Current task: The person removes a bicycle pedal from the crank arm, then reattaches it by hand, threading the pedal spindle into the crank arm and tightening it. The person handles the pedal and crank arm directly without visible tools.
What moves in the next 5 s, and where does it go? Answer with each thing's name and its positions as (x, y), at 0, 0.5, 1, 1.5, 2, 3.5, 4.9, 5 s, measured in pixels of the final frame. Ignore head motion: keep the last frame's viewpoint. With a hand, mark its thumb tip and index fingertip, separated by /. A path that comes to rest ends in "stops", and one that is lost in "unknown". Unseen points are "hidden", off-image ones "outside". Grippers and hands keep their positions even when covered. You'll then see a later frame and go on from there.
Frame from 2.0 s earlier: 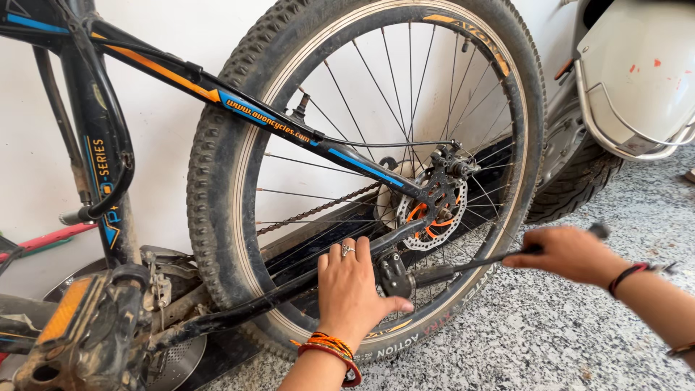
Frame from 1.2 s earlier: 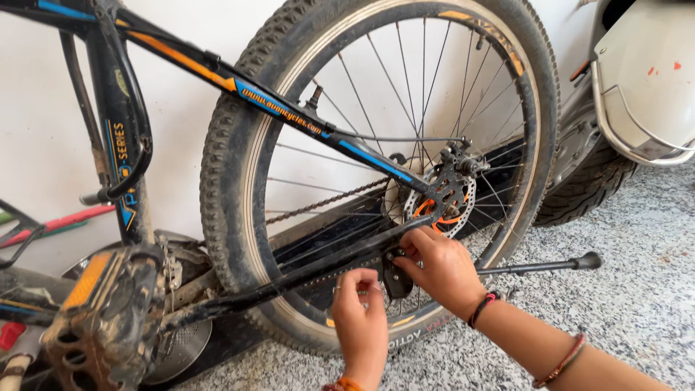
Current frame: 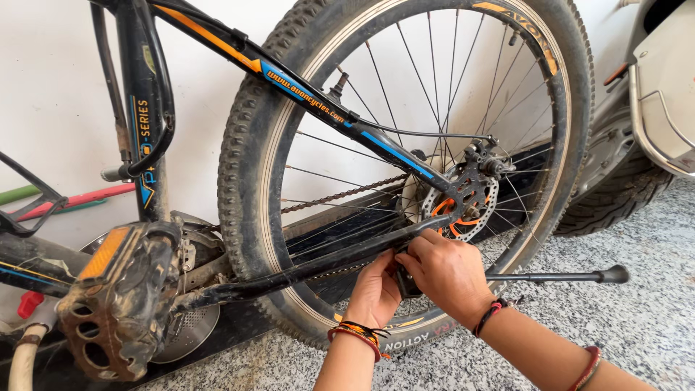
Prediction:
right hand: (401, 257)/(414, 258) (431, 282)/(447, 263) (432, 283)/(449, 271) (434, 284)/(446, 278) (433, 289)/(446, 277) (407, 260)/(426, 256) stops

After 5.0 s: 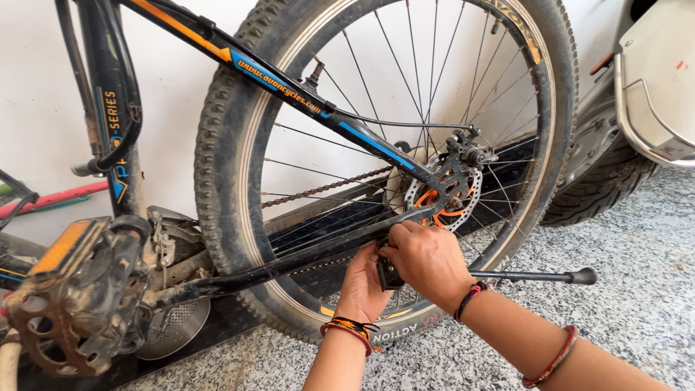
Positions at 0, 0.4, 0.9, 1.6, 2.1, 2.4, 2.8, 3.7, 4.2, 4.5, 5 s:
right hand: (384, 251)/(401, 246) (385, 251)/(401, 246) (383, 252)/(400, 247) (383, 250)/(401, 250) (382, 255)/(399, 244) (384, 254)/(398, 250) (384, 248)/(402, 256) (399, 252)/(412, 243) (400, 245)/(416, 252) (393, 248)/(410, 253) (384, 249)/(400, 249)

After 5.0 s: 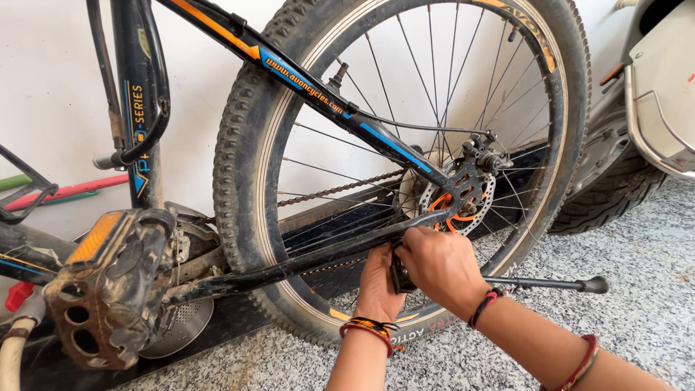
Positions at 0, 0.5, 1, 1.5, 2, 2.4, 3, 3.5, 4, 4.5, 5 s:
black bicycle kickstand: (502, 281) (498, 281) (499, 281) (503, 283) (531, 286) (536, 278) stops
left hand: (386, 238)/(395, 238) (382, 243)/(391, 238) (383, 240)/(395, 237) (383, 240)/(394, 238) (379, 269)/(381, 270) (414, 249)/(416, 227) (404, 248)/(406, 234) (451, 201)/(446, 178) (435, 199)/(443, 164) (460, 226)/(479, 176) (451, 221)/(472, 170)
right hand: (399, 251)/(416, 251) (395, 250)/(414, 253) (396, 248)/(411, 251) (403, 252)/(412, 255) (430, 256)/(442, 250) (416, 257)/(424, 249) (418, 245)/(433, 250) (516, 195)/(512, 193) (479, 212)/(487, 203) (485, 218)/(535, 182) (535, 238)/(533, 240)

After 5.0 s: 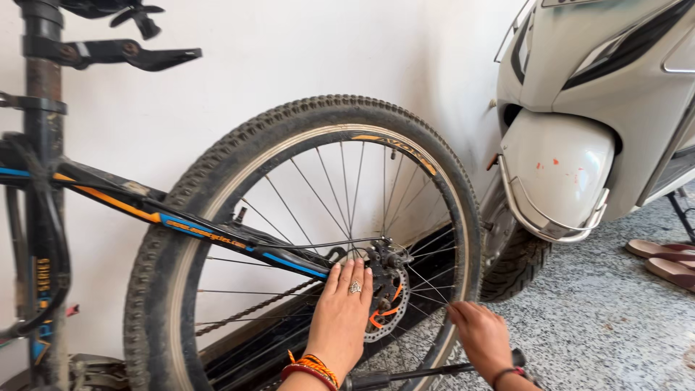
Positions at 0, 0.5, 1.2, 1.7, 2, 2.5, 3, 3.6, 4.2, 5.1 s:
left hand: (355, 317)/(367, 266) (306, 315)/(307, 252) (110, 345)/(105, 298) outside outside outside outside outside outside outside
right hand: (452, 311)/(453, 312) (361, 279)/(363, 236) (186, 365)/(190, 311) outside outside outside outside/(105, 381) outside outside outside

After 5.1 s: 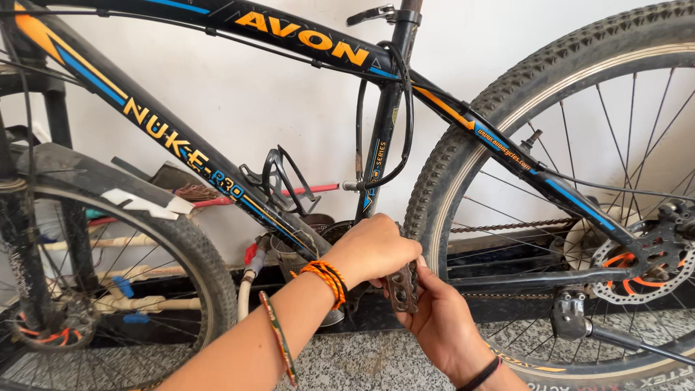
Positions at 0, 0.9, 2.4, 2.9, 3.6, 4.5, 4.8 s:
worn pedal with orange reflector: (403, 282) (406, 286) (399, 267) (405, 266) (406, 266) (398, 255) (382, 257)
left hand: (410, 249)/(389, 265) (427, 224)/(385, 264) (371, 222)/(378, 239) (406, 223)/(397, 252) (406, 228)/(404, 241) (417, 214)/(425, 224) (396, 217)/(420, 224)
right hand: (424, 262)/(399, 267) (447, 258)/(424, 262) (420, 252)/(393, 266) (423, 254)/(397, 263) (415, 253)/(390, 264) (384, 279)/(423, 224) (387, 275)/(412, 228)

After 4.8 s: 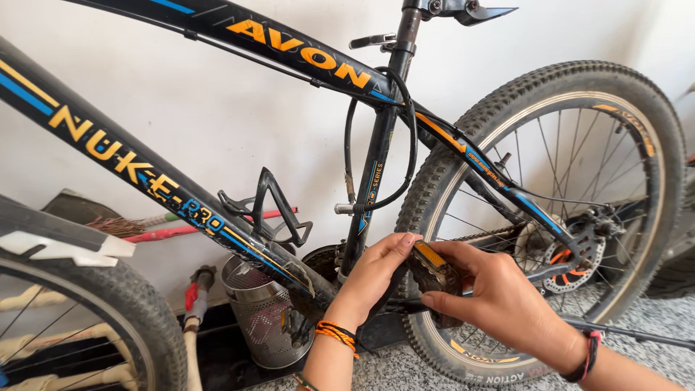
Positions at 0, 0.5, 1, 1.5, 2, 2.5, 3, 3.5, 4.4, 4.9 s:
left hand: (408, 238)/(424, 243) (406, 235)/(421, 247) (404, 235)/(420, 247) (381, 251)/(381, 274) (409, 269)/(432, 274) (394, 249)/(429, 256) (390, 246)/(422, 258) (392, 244)/(416, 271) (412, 265)/(425, 283) (436, 282)/(432, 282)
right hand: (425, 299)/(432, 247) (417, 300)/(421, 244) (425, 309)/(422, 250) (430, 306)/(419, 272) (437, 287)/(443, 284) (423, 273)/(443, 256) (419, 271)/(448, 285) (417, 275)/(442, 289) (470, 309)/(439, 241) (468, 296)/(437, 245)

